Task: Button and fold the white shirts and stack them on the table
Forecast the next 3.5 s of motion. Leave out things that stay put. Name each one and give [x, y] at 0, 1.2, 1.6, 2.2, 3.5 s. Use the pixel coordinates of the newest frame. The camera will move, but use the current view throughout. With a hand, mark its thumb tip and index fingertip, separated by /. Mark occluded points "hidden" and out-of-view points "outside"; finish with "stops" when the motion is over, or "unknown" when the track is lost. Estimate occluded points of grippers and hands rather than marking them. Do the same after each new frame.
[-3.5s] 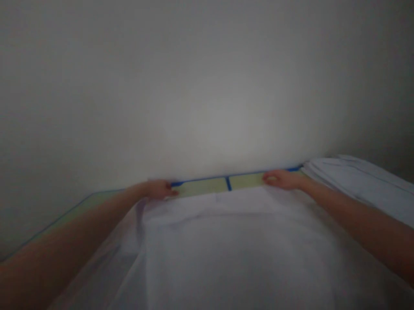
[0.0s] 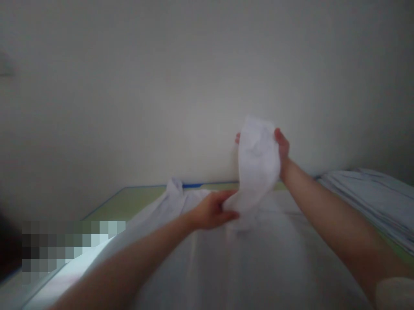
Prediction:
white long-sleeved shirt: [243, 237] [267, 245] [259, 239] [256, 236] [255, 253]
left hand: [237, 217]/[243, 193] [196, 197]/[202, 186] [189, 186]/[189, 186] unknown
right hand: [266, 133]/[245, 136] [318, 197]/[324, 201] [324, 190]/[323, 187] [318, 179]/[319, 175] [268, 197]/[265, 182]

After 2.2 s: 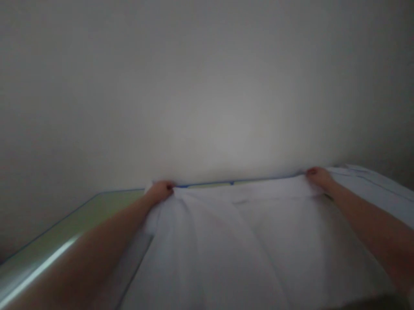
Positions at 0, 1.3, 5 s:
white long-sleeved shirt: [246, 237] [235, 265] [243, 228]
right hand: [306, 176]/[307, 173] [250, 200]/[249, 183] [305, 190]/[307, 191]

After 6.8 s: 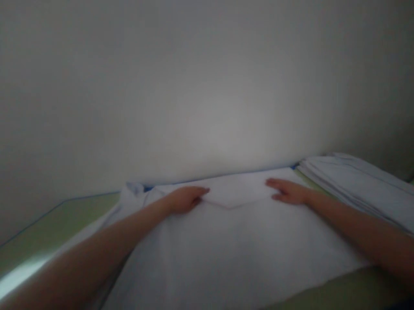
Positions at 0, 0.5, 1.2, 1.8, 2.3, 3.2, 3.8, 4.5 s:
white long-sleeved shirt: [236, 232] [234, 231] [232, 230] [230, 228] [230, 228] [230, 227] [229, 232] [228, 230]
left hand: [200, 201]/[209, 193] [199, 201]/[207, 192] [187, 188]/[189, 184] [184, 197]/[179, 184] [153, 187]/[159, 184] [184, 189]/[185, 182] [198, 204]/[197, 189] [185, 196]/[176, 189]
right hand: [276, 200]/[266, 185] [292, 188]/[282, 181] [281, 182]/[282, 181] [247, 189]/[250, 177] [269, 186]/[270, 175] [269, 185]/[271, 177] [226, 197]/[225, 183] [275, 186]/[274, 176]

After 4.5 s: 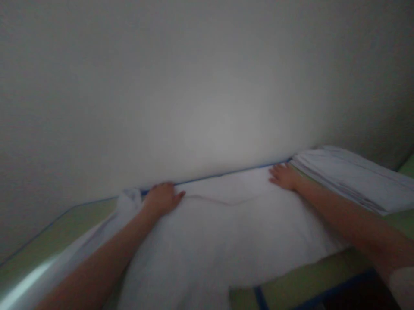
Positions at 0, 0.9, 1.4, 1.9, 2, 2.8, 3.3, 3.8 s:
white long-sleeved shirt: [230, 224] [234, 229] [230, 219] [226, 209] stops
right hand: [271, 180]/[269, 171] [348, 235]/[325, 226] unknown

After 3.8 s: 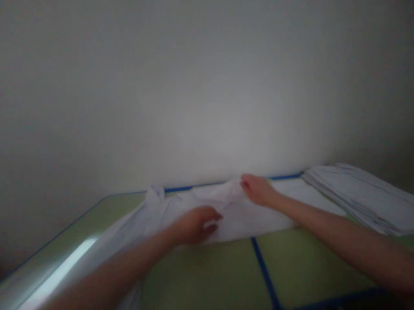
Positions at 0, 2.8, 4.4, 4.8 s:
left hand: [214, 225]/[221, 217] [219, 196]/[217, 194] [227, 232]/[229, 208] [187, 235]/[191, 215]
right hand: [243, 184]/[244, 186] [320, 202]/[319, 195] [275, 210]/[271, 195] [303, 210]/[298, 194]

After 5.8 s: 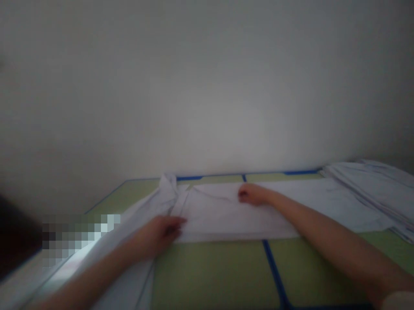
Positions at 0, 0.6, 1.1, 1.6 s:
left hand: [179, 232]/[187, 224] [180, 237]/[188, 235] [180, 238]/[187, 239] [204, 221]/[205, 213]

